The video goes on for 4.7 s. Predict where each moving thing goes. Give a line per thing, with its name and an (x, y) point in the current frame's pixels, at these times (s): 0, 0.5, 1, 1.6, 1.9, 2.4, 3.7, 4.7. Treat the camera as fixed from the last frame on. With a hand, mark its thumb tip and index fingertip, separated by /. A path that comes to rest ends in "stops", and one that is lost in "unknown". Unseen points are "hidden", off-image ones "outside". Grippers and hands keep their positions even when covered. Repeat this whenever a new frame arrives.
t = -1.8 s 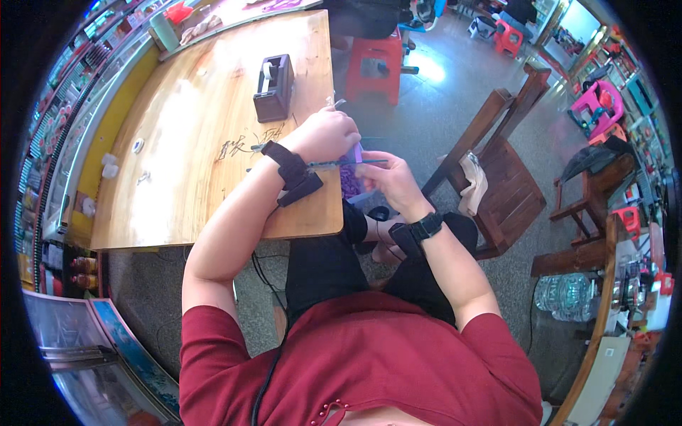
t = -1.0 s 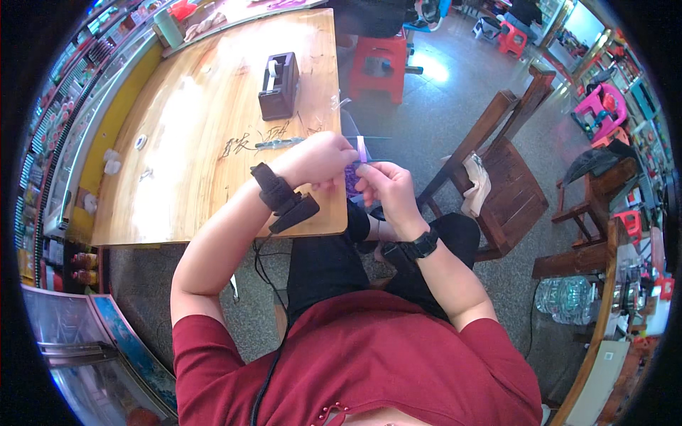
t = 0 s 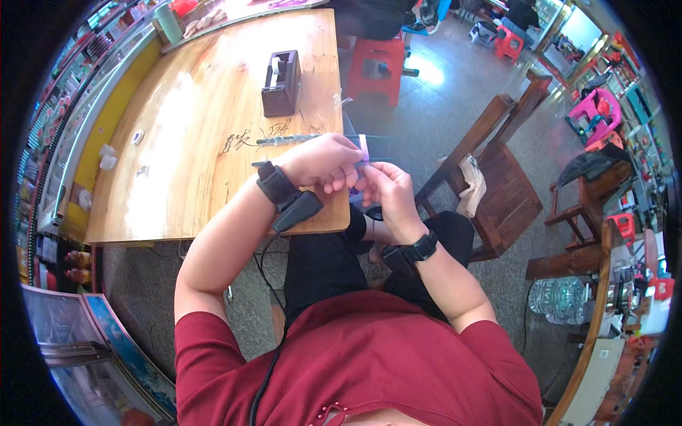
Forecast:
piece of clear tape: hidden hidden (278, 73) (281, 94) (284, 103) (360, 135) (357, 150) hidden
left hand: (364, 153)/(358, 170) (366, 156)/(360, 172) (360, 167)/(359, 182) (369, 166)/(359, 185) (366, 165)/(357, 185) (368, 164)/(366, 176) stops
right hand: (369, 168)/(360, 171) (347, 98)/(343, 107) (278, 76)/(282, 79) (281, 99)/(284, 106) (285, 106)/(289, 114) (364, 129)/(364, 133) (366, 148)/(359, 147) (378, 151)/(367, 159)

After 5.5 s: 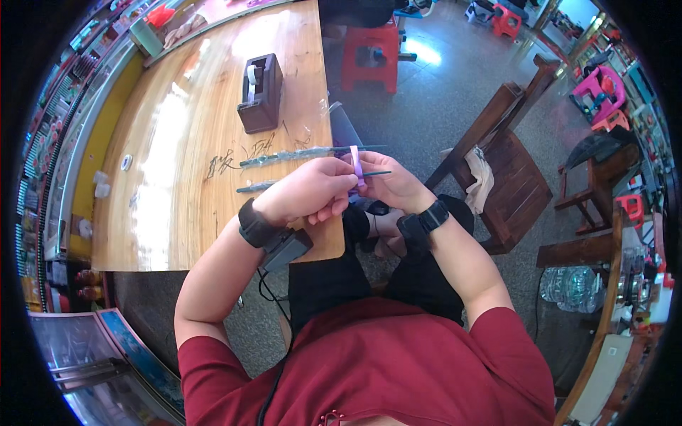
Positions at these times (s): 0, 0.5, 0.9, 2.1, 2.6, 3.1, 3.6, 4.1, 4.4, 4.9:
left hand: (354, 178)/(359, 187) (354, 180)/(355, 193) (356, 180)/(360, 187) (356, 172)/(360, 180) (351, 164)/(359, 164) (367, 171)/(375, 171) (339, 141)/(352, 143) (306, 102)/(321, 117) (285, 86)/(303, 102) (294, 91)/(313, 116)
right hand: (357, 159)/(349, 164) (367, 142)/(349, 158) (369, 150)/(347, 157) (374, 149)/(361, 154) (369, 167)/(362, 170) (414, 204)/(376, 219) (410, 157)/(404, 148) (322, 88)/(336, 62) (295, 62)/(318, 38) (312, 96)/(314, 77)

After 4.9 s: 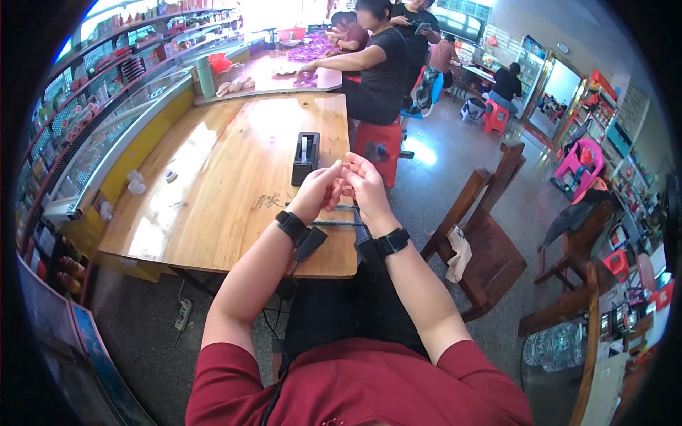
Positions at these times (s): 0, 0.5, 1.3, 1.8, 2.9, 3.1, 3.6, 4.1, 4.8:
purple ribbon: hidden hidden (248, 132) (247, 138) (243, 186) (252, 186) (250, 186) (260, 207) (247, 177)
pink-purple ribbon loop: hidden hidden (244, 142) (251, 142) (244, 205) (253, 203) (259, 199) stops
left hand: (337, 161)/(344, 181) (339, 161)/(349, 179) (299, 143)/(296, 141) (239, 163)/(237, 152) (228, 196)/(216, 191) (242, 187)/(228, 188) (228, 146)/(228, 153) (276, 179)/(261, 177) (248, 142)/(246, 154)
right hand: (346, 168)/(346, 156) (350, 167)/(347, 158) (383, 183)/(378, 171) (413, 216)/(407, 209) (402, 247)/(395, 242) (411, 250)/(404, 245) (411, 252)/(405, 247) (402, 256)/(397, 252) (402, 258)/(397, 254)

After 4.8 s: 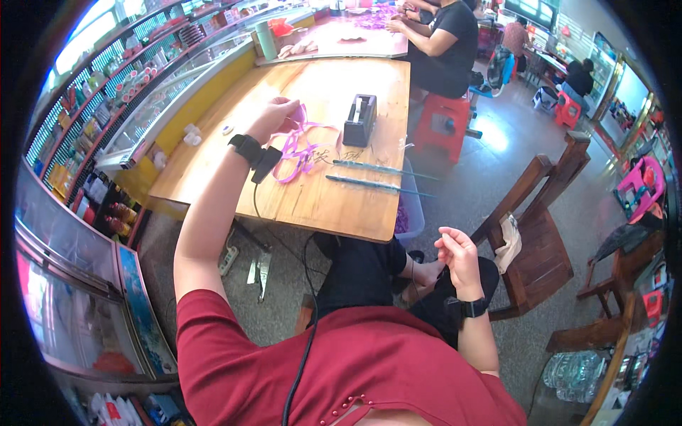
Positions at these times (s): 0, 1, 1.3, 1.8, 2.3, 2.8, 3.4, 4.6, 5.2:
purple ribbon: (298, 133) (397, 224) (435, 235) (461, 201) (418, 183) (403, 217) (418, 233) stops
left hand: (300, 100)/(299, 111) (454, 180)/(458, 165) (460, 208)/(462, 196) (426, 160)/(432, 158) (418, 173)/(422, 172) (413, 180)/(416, 178) (420, 204)/(430, 194) (401, 254)/(406, 254) (411, 250)/(416, 249)
right hand: (446, 236)/(442, 230) (434, 191)/(453, 158) (469, 206)/(467, 192) (463, 190)/(458, 181) (427, 179)/(422, 171) (401, 237)/(398, 245) (403, 288)/(400, 294) (400, 289)/(398, 296) (397, 293)/(395, 298)

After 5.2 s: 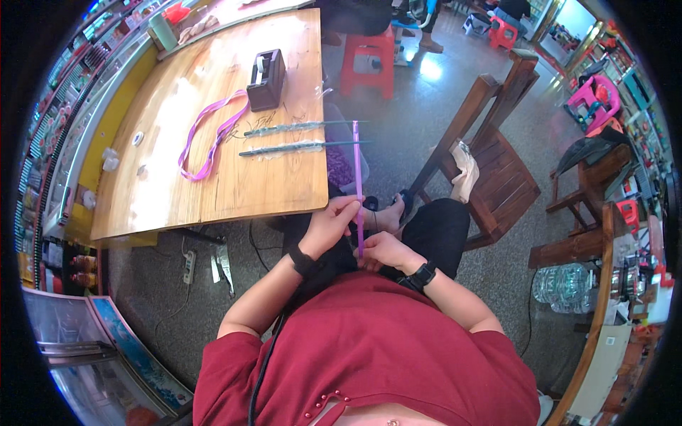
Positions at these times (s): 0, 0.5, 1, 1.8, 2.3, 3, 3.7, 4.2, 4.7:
purple ribbon: (358, 186) (354, 186) (343, 170) (353, 199) (351, 201) (351, 195) (332, 79) (347, 138) (349, 144)
left hand: (358, 205)/(363, 201) (355, 210)/(354, 212) (342, 208)/(340, 212) (359, 284)/(360, 277) (355, 287)/(358, 282) (344, 280)/(357, 253) (346, 117)/(343, 113) (341, 125)/(342, 123) (343, 123)/(341, 121)
right hand: (358, 252)/(357, 257) (359, 243)/(359, 249) (344, 135)/(338, 138) (345, 156)/(338, 160) (344, 154)/(336, 158) (357, 175)/(350, 152) (337, 94)/(340, 94) (346, 140)/(350, 154) (353, 164)/(354, 164)

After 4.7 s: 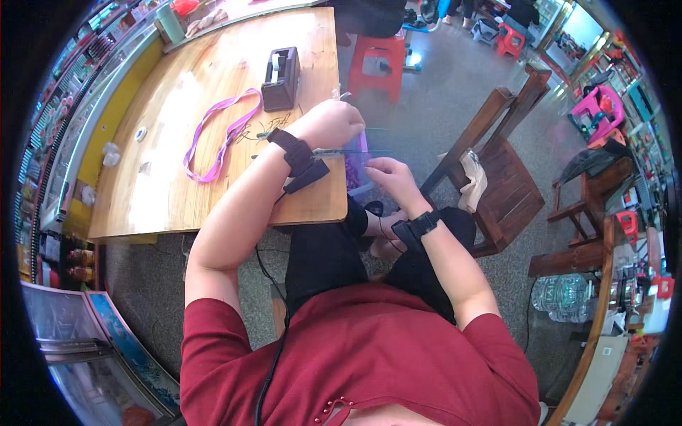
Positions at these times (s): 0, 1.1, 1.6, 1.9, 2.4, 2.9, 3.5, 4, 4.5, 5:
purple ribbon: (363, 149) (366, 176) (367, 128) (365, 130) (363, 139) (365, 144) (364, 144) (363, 139) (363, 139) (371, 141)
left hand: (360, 128)/(357, 126) (360, 127)/(358, 125) (358, 126)/(352, 123) (351, 126)/(348, 127) (361, 124)/(356, 122) (359, 130)/(355, 129) (360, 130)/(355, 128) (356, 133)/(345, 140) (366, 146)/(361, 161) (369, 156)/(363, 174)
right hand: (366, 170)/(366, 170) (368, 230)/(363, 223) (370, 111)/(366, 100) (357, 99)/(354, 94) (360, 116)/(355, 115) (371, 156)/(365, 155) (365, 158)/(361, 164) (366, 157)/(359, 162) (371, 148)/(367, 158) (282, 70)/(290, 76)

